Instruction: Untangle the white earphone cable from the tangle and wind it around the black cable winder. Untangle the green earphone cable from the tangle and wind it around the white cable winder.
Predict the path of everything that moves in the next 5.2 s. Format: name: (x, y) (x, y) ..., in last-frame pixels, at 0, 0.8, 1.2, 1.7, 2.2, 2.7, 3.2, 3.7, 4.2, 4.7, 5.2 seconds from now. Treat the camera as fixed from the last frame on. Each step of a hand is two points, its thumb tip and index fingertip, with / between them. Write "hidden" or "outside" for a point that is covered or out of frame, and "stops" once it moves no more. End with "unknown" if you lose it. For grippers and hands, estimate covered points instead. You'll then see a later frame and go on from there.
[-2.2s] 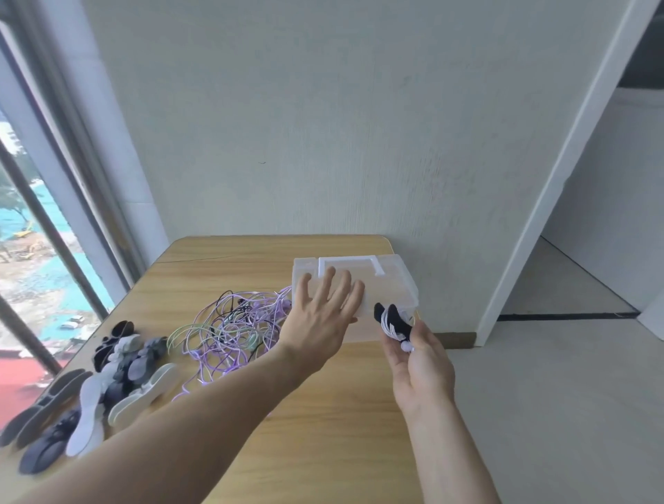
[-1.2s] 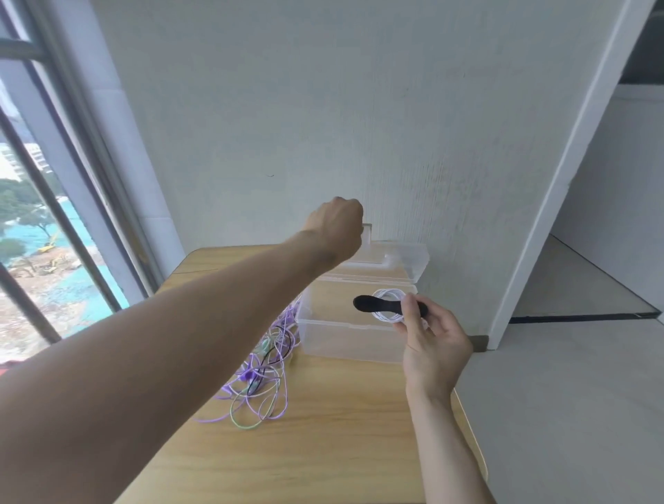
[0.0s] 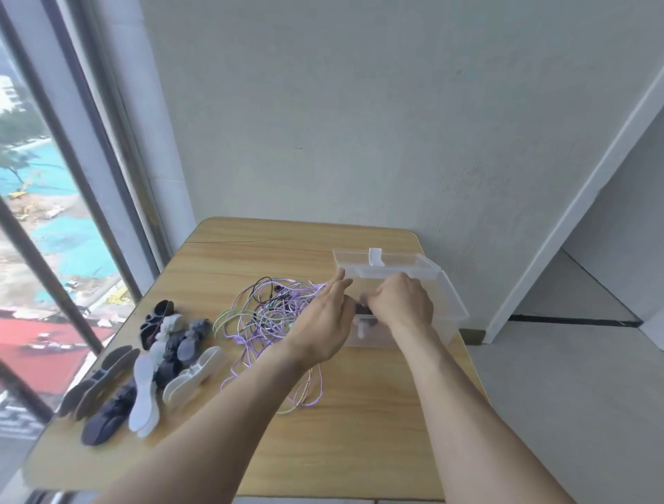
black cable winder with white earphones: (364, 315) (329, 313) stops
green earphone cable: (254, 327) (254, 327) (254, 327) (254, 327) (257, 341) (262, 331) (308, 336) (320, 329) (348, 332) (322, 373) (353, 362)
tangle of purple and black earphone cables: (275, 322) (275, 322) (275, 322) (275, 322) (275, 322) (275, 322) (275, 322) (288, 325) stops
left hand: (346, 298)/(353, 288) (263, 357)/(267, 335) (266, 345)/(257, 322) (264, 345)/(253, 334) (263, 335)/(261, 357) (260, 334)/(256, 340) (267, 325)/(264, 315) (318, 343)/(308, 354) (302, 349)/(307, 347) (315, 360)/(318, 358) (292, 327)/(285, 356)
right hand: (365, 299)/(379, 309) (376, 327)/(385, 312) (328, 333)/(331, 323) (285, 366)/(297, 326) (294, 347)/(281, 331) (304, 324)/(305, 327) (351, 300)/(333, 331) (372, 295)/(348, 333) (383, 297)/(397, 326) (329, 341)/(325, 348) (355, 368)/(367, 340)

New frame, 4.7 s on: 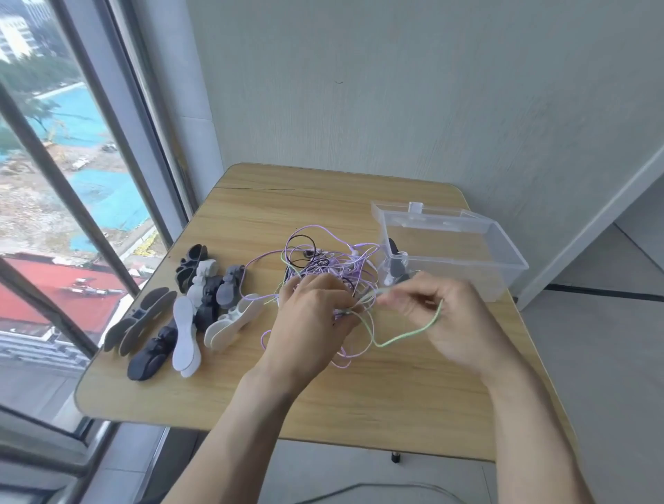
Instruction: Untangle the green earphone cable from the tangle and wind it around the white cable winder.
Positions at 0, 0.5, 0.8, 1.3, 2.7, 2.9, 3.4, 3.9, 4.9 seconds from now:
green earphone cable: (403, 324) (416, 317) (412, 341) (449, 308) (402, 306) (416, 308) (459, 288) (441, 291) (443, 288)
tangle of purple and black earphone cables: (330, 279) (333, 277) (325, 277) (335, 281) (355, 311) (352, 310) stops
left hand: (360, 314)/(363, 312) (340, 277)/(333, 306) (376, 314)/(379, 316) (332, 295)/(336, 298) (360, 298)/(375, 286) (348, 289)/(364, 265) (322, 263)/(319, 260) (378, 291)/(379, 265) (350, 295)/(354, 279)
right hand: (384, 294)/(377, 301) (403, 324)/(415, 296) (371, 327)/(368, 288) (518, 238)/(470, 315) (366, 299)/(368, 296) (372, 289)/(384, 310) (441, 251)/(442, 260) (405, 265)/(403, 274) (418, 252)/(426, 270)

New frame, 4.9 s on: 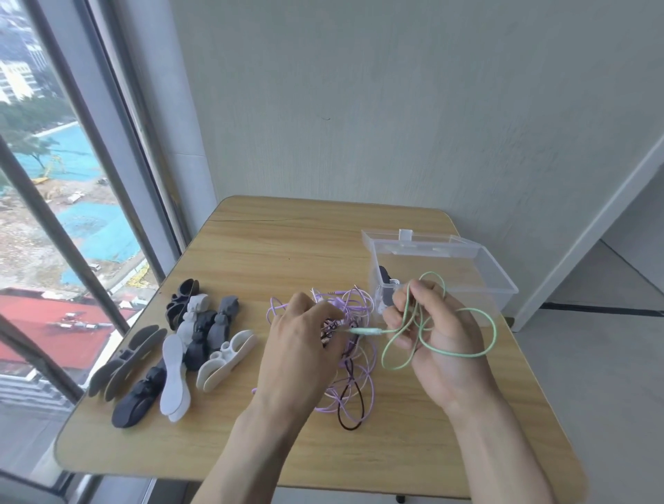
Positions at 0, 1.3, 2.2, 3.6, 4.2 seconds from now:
green earphone cable: (431, 322) (406, 356) (442, 316) (416, 372) (410, 345)
tangle of purple and black earphone cables: (340, 343) (333, 329) (336, 328) (330, 348) (340, 350)
left hand: (343, 327)/(346, 310) (343, 322)/(345, 316) (339, 319)/(345, 302) (326, 326)/(325, 324) (345, 340)/(346, 334)
right hand: (407, 282)/(416, 300) (364, 343)/(367, 338) (441, 275)/(432, 290) (379, 358)/(381, 314) (373, 314)/(371, 321)

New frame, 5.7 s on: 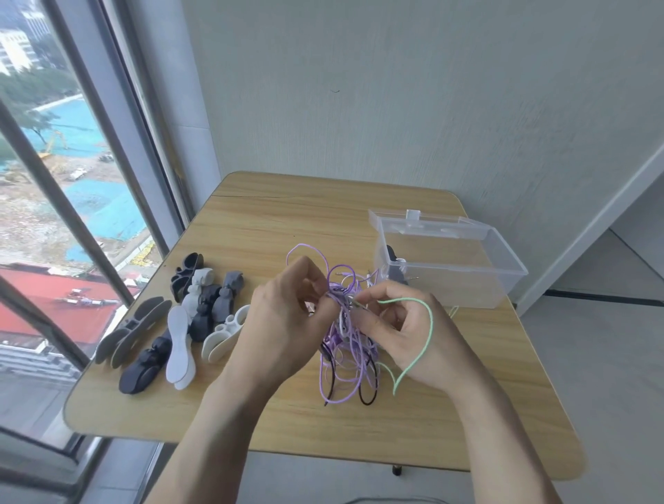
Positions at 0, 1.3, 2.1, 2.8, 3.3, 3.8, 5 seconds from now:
green earphone cable: (410, 338) (426, 324) (455, 315) (471, 309) (453, 314) (452, 311) (417, 340)
tangle of purple and black earphone cables: (345, 327) (317, 325) (334, 322) (344, 332) (343, 334) (357, 336) (349, 350)
left hand: (332, 298)/(322, 300) (306, 276)/(282, 293) (309, 270)/(310, 278) (320, 287)/(331, 294) (315, 295)/(309, 282) (382, 320)/(375, 306) (357, 303)/(354, 300)
right hand: (349, 313)/(354, 309) (379, 278)/(379, 287) (465, 250)/(456, 259) (487, 240)/(476, 250) (453, 247)/(442, 257) (459, 247)/(443, 255) (382, 308)/(385, 321)

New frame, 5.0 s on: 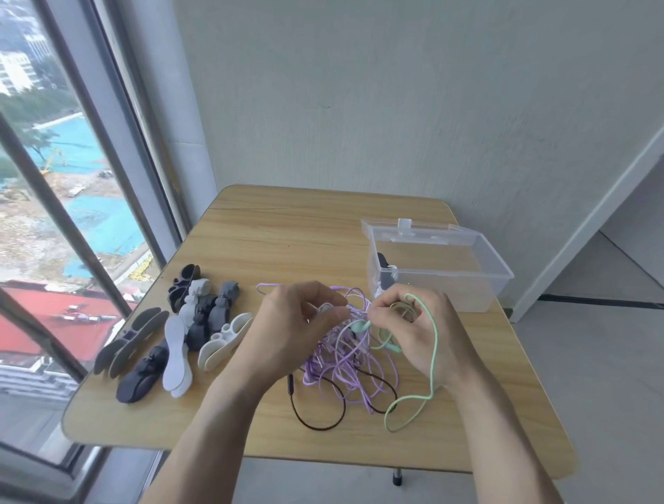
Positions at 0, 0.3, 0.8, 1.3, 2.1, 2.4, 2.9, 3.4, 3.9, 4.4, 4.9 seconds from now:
green earphone cable: (407, 343) (409, 338) (414, 331) (425, 317) (438, 332) (477, 360) (488, 353) (476, 369) (428, 362) (423, 348) (391, 388)
tangle of purple and black earphone cables: (340, 353) (341, 351) (340, 347) (344, 359) (338, 360) (304, 345) (321, 376) stops
left hand: (348, 309)/(346, 306) (349, 303)/(349, 311) (327, 287)/(322, 308) (369, 325)/(370, 324) (340, 299)/(339, 317) (278, 265)/(283, 272) (428, 388)/(442, 331) (354, 297)/(371, 317) (359, 317)/(381, 334) (285, 253)/(294, 253) (345, 298)/(361, 306)
right hand: (372, 313)/(375, 325) (375, 291)/(376, 301) (393, 285)/(393, 304) (402, 263)/(397, 270) (415, 270)/(405, 286) (457, 290)/(456, 303) (467, 287)/(452, 298) (464, 302)/(445, 305) (469, 277)/(469, 274) (401, 306)/(396, 324) (364, 389)/(374, 399)

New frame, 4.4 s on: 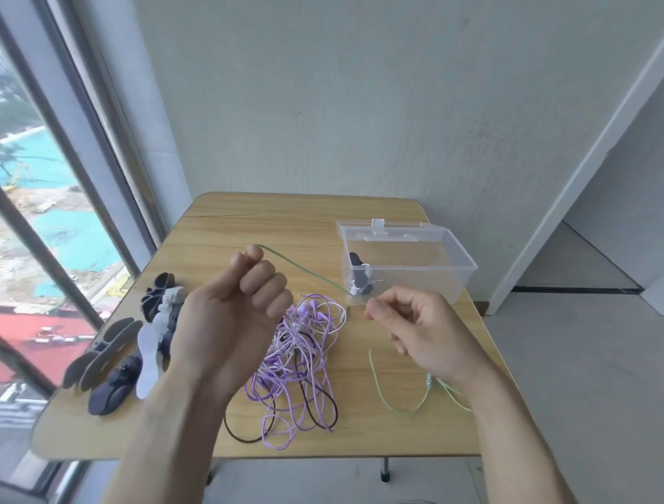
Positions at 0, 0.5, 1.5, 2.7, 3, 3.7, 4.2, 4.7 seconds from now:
green earphone cable: (389, 338) (360, 378) (380, 347) (372, 347) (387, 342) (388, 360) (394, 356) (405, 341)
left hand: (253, 255)/(261, 254) (315, 296)/(331, 302) (273, 265)/(276, 250) (288, 264)/(303, 262) (329, 316)/(333, 321) (331, 333)/(322, 354) (224, 260)/(231, 254) (329, 297)/(320, 343)
right hand: (369, 301)/(365, 318) (334, 381)/(343, 389) (386, 338)/(400, 353) (350, 302)/(349, 315) (395, 272)/(392, 290) (347, 332)/(354, 335) (378, 320)/(378, 329) (424, 303)/(404, 306)

